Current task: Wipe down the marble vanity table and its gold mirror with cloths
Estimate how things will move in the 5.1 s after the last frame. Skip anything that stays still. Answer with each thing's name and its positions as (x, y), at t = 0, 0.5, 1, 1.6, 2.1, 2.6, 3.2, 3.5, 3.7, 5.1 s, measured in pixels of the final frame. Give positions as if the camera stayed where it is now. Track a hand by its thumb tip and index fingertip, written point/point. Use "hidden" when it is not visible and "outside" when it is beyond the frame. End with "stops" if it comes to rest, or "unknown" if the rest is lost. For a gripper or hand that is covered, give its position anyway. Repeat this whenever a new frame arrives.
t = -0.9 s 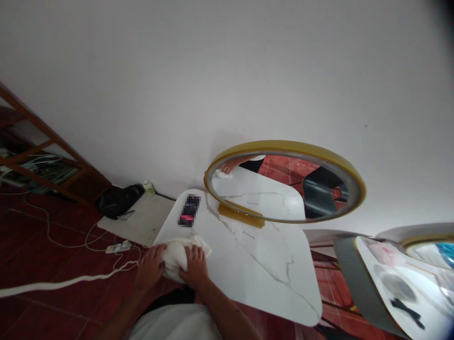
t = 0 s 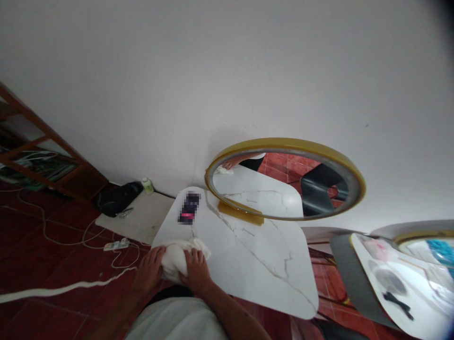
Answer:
white cloth: (178, 259) (182, 240) (179, 258) (183, 238) (182, 260) (184, 239) (182, 260) (183, 239) (182, 243) (182, 257)
left hand: (157, 264)/(165, 248) (163, 243)/(171, 231) (158, 263)/(167, 247) (165, 242)/(172, 230) (161, 266)/(169, 250) (165, 245)/(172, 232) (163, 264)/(171, 248) (166, 247)/(173, 233) (166, 251)/(172, 236) (163, 264)/(170, 247)
right hand: (179, 276)/(186, 250) (183, 255)/(189, 234) (181, 275)/(187, 249) (185, 251)/(190, 233) (185, 278)/(190, 252) (186, 252)/(190, 234) (186, 272)/(190, 249) (188, 252)/(192, 235) (187, 256)/(191, 237) (186, 272)/(190, 249)

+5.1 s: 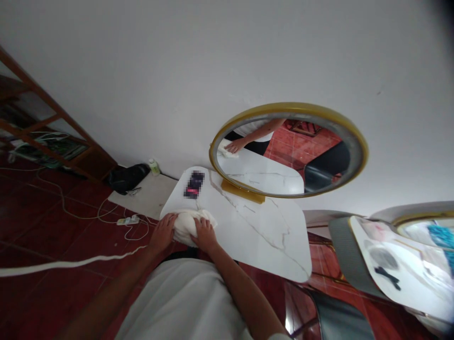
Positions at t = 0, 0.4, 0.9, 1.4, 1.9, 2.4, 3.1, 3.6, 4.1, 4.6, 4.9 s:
white cloth: (188, 225) (189, 213) (217, 237) (224, 211) (214, 191) (216, 186) (215, 192) (215, 186) (213, 207) (216, 190) (217, 186)
left hand: (171, 229)/(178, 216) (175, 218)/(181, 206) (197, 238)/(208, 226) (215, 213)/(221, 204) (217, 200)/(217, 187) (215, 189)/(217, 179) (214, 201)/(216, 189) (214, 191)/(216, 181) (211, 216)/(214, 203) (214, 197)/(217, 187) (215, 192)/(217, 182)
right hand: (192, 236)/(195, 218) (194, 226)/(198, 209) (222, 252)/(225, 232) (220, 223)/(230, 216) (210, 212)/(213, 201) (209, 201)/(213, 189) (207, 215)/(215, 203) (207, 203)/(216, 193) (205, 232)/(212, 218) (207, 211)/(214, 200) (208, 204)/(215, 194)

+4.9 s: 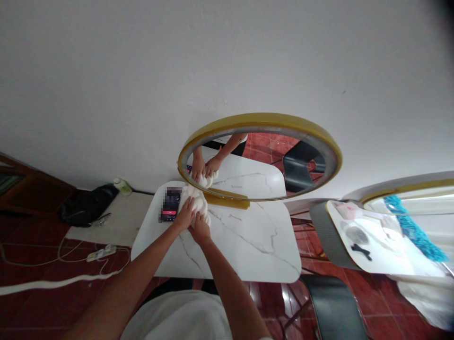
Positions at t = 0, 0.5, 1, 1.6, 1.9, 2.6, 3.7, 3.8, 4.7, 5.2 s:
white cloth: (196, 202) (195, 214) (195, 202) (195, 217) (196, 211) (195, 208) (194, 223) (193, 230) (194, 214) (193, 224)
left hand: (194, 210)/(195, 198) (192, 225)/(193, 212) (194, 210)/(196, 198) (193, 229)/(194, 214) (193, 222)/(195, 209) (193, 218)/(194, 205) (191, 237)/(193, 222) (191, 245)/(193, 229) (192, 227)/(195, 214) (191, 237)/(194, 223)
right hand: (189, 226)/(196, 211) (187, 243)/(195, 226) (188, 226)/(194, 211) (189, 246)/(194, 230) (188, 239)/(194, 224) (188, 235)/(195, 219) (186, 256)/(192, 238) (186, 264)/(191, 246) (187, 245)/(194, 231) (187, 256)/(192, 241)

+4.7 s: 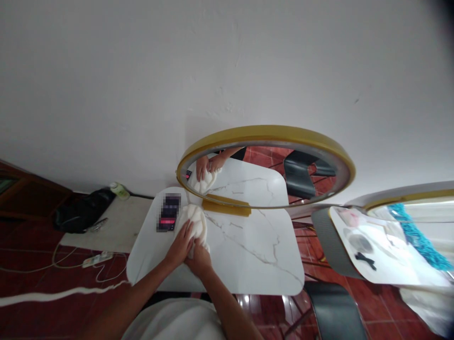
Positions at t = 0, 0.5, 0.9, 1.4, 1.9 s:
white cloth: (194, 224) (193, 234) (194, 208) (195, 207) (193, 227)
left hand: (192, 238)/(194, 223) (191, 249)/(194, 233) (194, 219)/(195, 206) (194, 214)/(196, 203) (190, 240)/(192, 226)
right hand: (185, 257)/(193, 241) (186, 269)/(191, 253) (189, 236)/(196, 224) (190, 229)/(196, 219) (185, 259)/(192, 245)

